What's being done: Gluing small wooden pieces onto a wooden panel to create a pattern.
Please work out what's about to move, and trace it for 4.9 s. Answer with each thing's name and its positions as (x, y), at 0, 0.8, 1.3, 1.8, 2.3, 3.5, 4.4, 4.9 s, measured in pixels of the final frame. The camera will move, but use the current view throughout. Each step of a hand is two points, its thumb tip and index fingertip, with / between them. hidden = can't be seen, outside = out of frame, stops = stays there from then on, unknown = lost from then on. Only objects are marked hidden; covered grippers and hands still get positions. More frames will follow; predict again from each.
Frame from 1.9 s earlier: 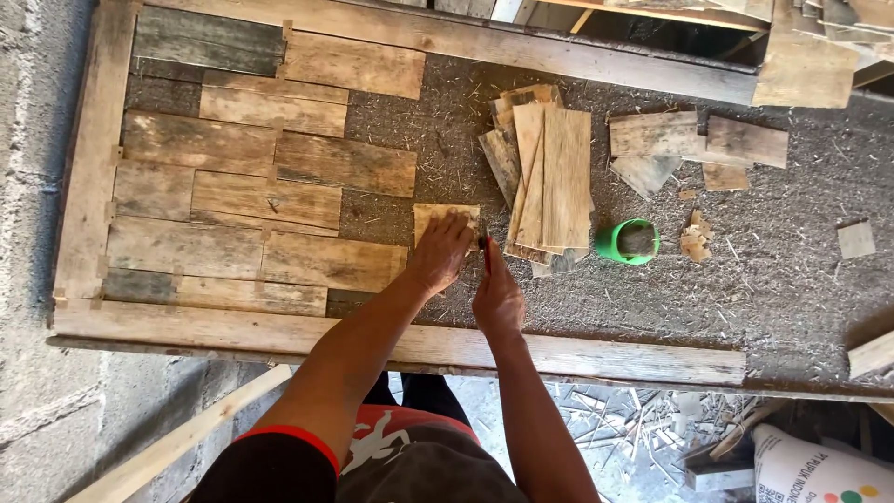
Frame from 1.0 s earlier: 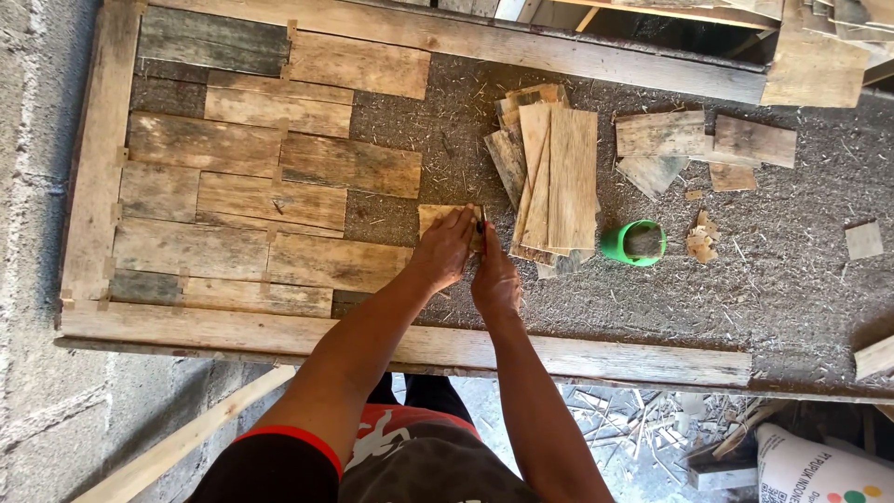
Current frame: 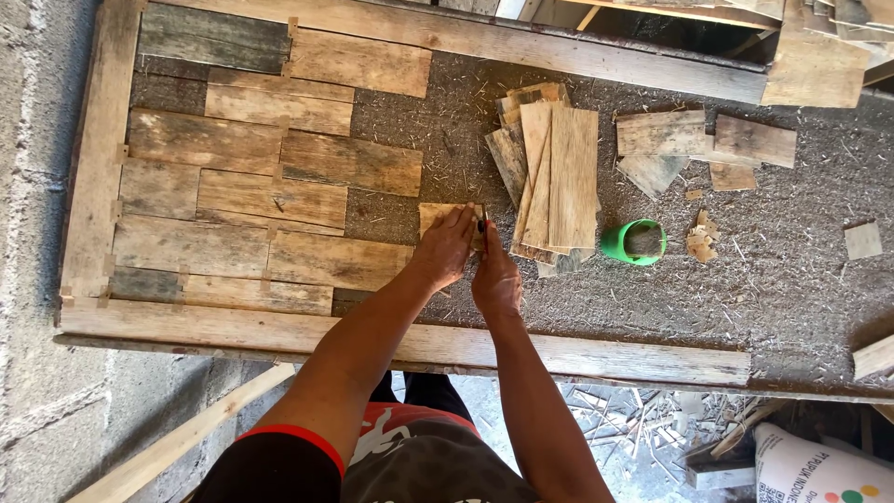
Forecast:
red utility knife: (483, 240) (482, 230) (478, 232) (498, 255) (515, 287) (551, 308) hidden hidden
small wood veneer piece with dark stain: (451, 228) (450, 222) (448, 219) (448, 219) (456, 228) (451, 236) (487, 291) (507, 300)
left hand: (460, 260)/(475, 215) (457, 245)/(469, 211) (457, 242)/(467, 209) (461, 244)/(469, 207) (442, 224)/(457, 205) (422, 213)/(421, 224) (459, 254)/(466, 261) (472, 264)/(474, 271)
right hand: (485, 247)/(492, 222) (486, 250)/(487, 218) (485, 263)/(482, 223) (500, 272)/(516, 240) (519, 300)/(534, 275) (503, 231)/(501, 225) (549, 282)/(532, 274) (557, 300)/(553, 276)

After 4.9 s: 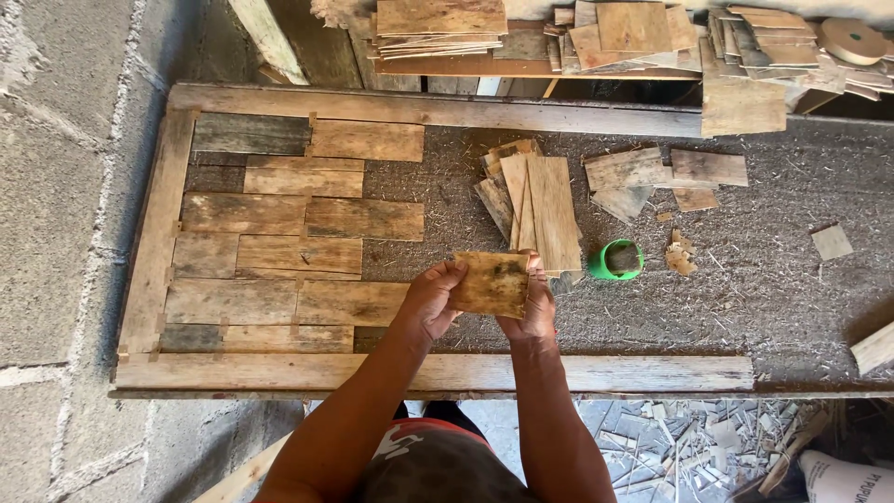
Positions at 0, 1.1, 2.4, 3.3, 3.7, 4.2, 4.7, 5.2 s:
small wood veneer piece with dark stain: (490, 284) (485, 264) (495, 271) (480, 259) (486, 265) (493, 270) (481, 256) (485, 265)
left hand: (459, 262)/(462, 269) (456, 242)/(458, 248) (462, 251)/(466, 256) (451, 237)/(455, 241) (456, 241)/(460, 240) (468, 250)/(475, 255) (450, 237)/(454, 241) (455, 245)/(459, 252)
right hand: (527, 269)/(523, 254) (534, 259)/(522, 265) (549, 263)/(531, 262) (529, 267)/(521, 274) (532, 271)/(518, 267) (521, 275)/(506, 264) (538, 268)/(517, 267) (511, 279)/(508, 263)

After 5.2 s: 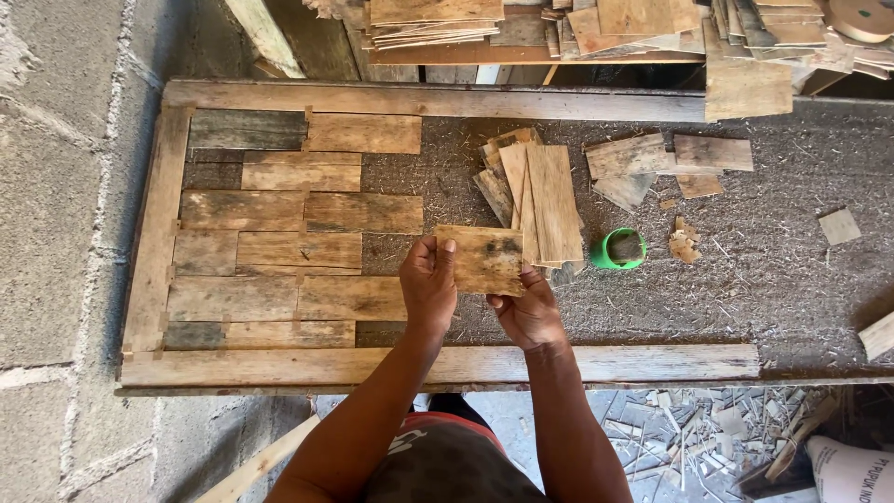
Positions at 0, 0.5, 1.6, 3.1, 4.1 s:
small wood veneer piece with dark stain: (481, 260) (474, 252) (445, 269) (253, 215) (217, 162)
left hand: (449, 241)/(454, 247) (438, 243)/(445, 243) (412, 258)/(411, 248) (201, 208)/(213, 211) (183, 207)/(182, 179)
right hand: (507, 273)/(503, 257) (537, 280)/(522, 281) (599, 308)/(590, 304) (282, 202)/(286, 202) (252, 158)/(255, 150)

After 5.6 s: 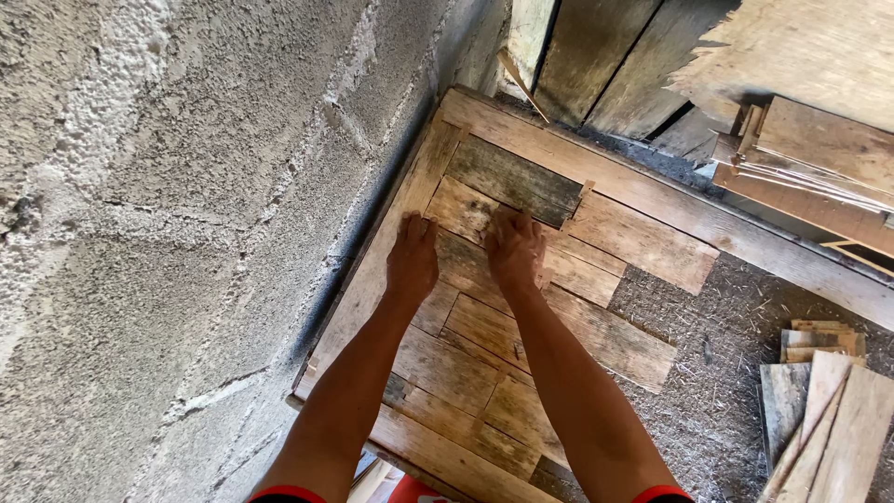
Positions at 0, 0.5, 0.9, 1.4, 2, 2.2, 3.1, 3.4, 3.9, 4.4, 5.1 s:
left hand: (428, 249)/(432, 219) (430, 251)/(431, 219) (450, 257)/(459, 222) (455, 256)/(462, 222) (453, 259)/(460, 225) (453, 259)/(460, 225) (452, 245)/(447, 211) (450, 232)/(453, 194) stops
right hand: (486, 236)/(497, 214) (484, 238)/(492, 213) (484, 237)/(493, 213) (503, 256)/(486, 234) (496, 262)/(488, 230) (493, 256)/(489, 225) (484, 247)/(484, 212) (487, 254)/(484, 209) (486, 247)/(486, 209) stops

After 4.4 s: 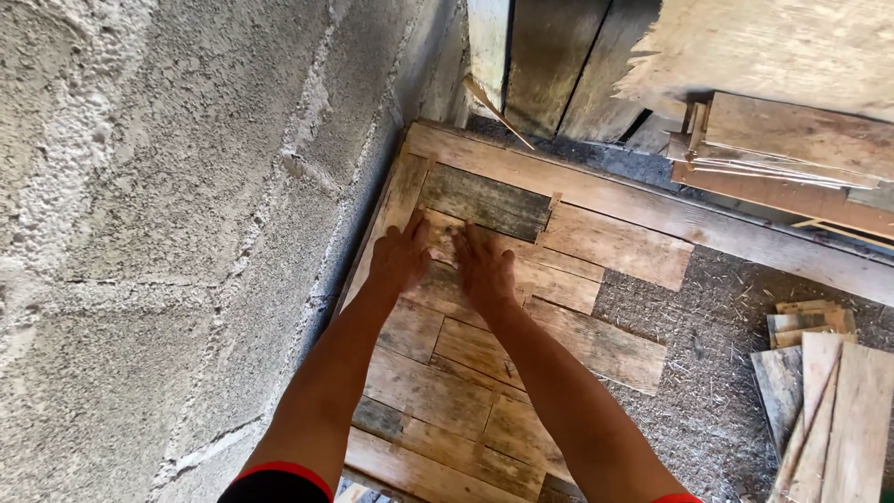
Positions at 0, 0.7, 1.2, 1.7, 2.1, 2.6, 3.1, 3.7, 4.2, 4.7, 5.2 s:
small wood veneer piece with dark stain: (444, 238) (440, 240) (436, 235) (436, 235) (414, 229) stops
left hand: (424, 255)/(422, 222) (424, 254)/(423, 222) (438, 251)/(420, 219) (443, 250)/(424, 223) (477, 272)/(455, 253) (703, 498)/(683, 493) outside outside outside outside outside
right hand: (462, 265)/(457, 232) (463, 267)/(460, 231) (501, 370)/(508, 330) outside outside outside outside outside outside outside outside

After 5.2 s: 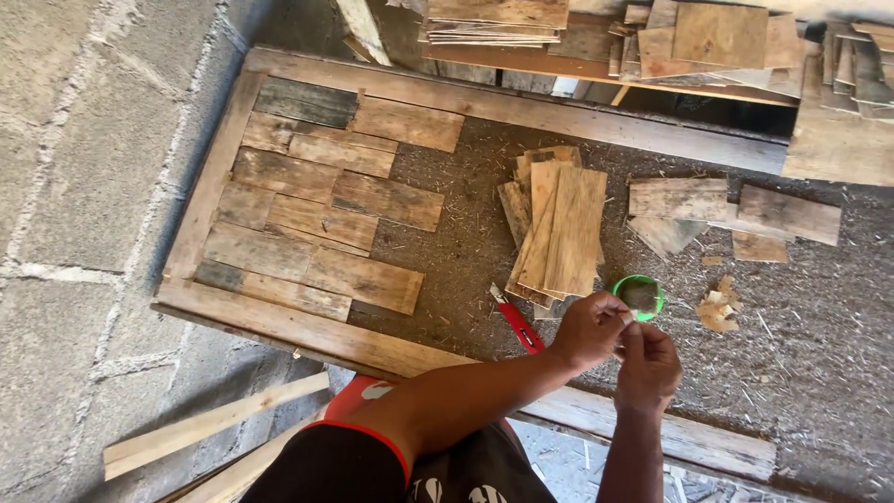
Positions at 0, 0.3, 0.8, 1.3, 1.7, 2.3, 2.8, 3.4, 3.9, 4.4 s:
small strip of brown paper tape: (629, 317) (621, 314) (622, 293) (618, 284) (627, 291) (618, 289) (621, 284) (561, 260) (402, 203) (300, 151)
left hand: (630, 318)/(627, 315) (623, 314)/(621, 309) (618, 288)/(617, 288) (623, 284)/(590, 297) (616, 278)/(589, 298) (613, 283)/(606, 259) (612, 279)/(601, 262) (552, 259)/(537, 244) (352, 227)/(347, 218) (261, 193)/(238, 175)
right hand: (632, 328)/(632, 324) (625, 318)/(626, 321) (628, 296)/(627, 303) (623, 287)/(622, 297) (637, 302)/(634, 307) (636, 295)/(635, 298) (627, 284)/(638, 287) (575, 261)/(578, 264) (412, 199)/(419, 202) (294, 151)/(299, 150)

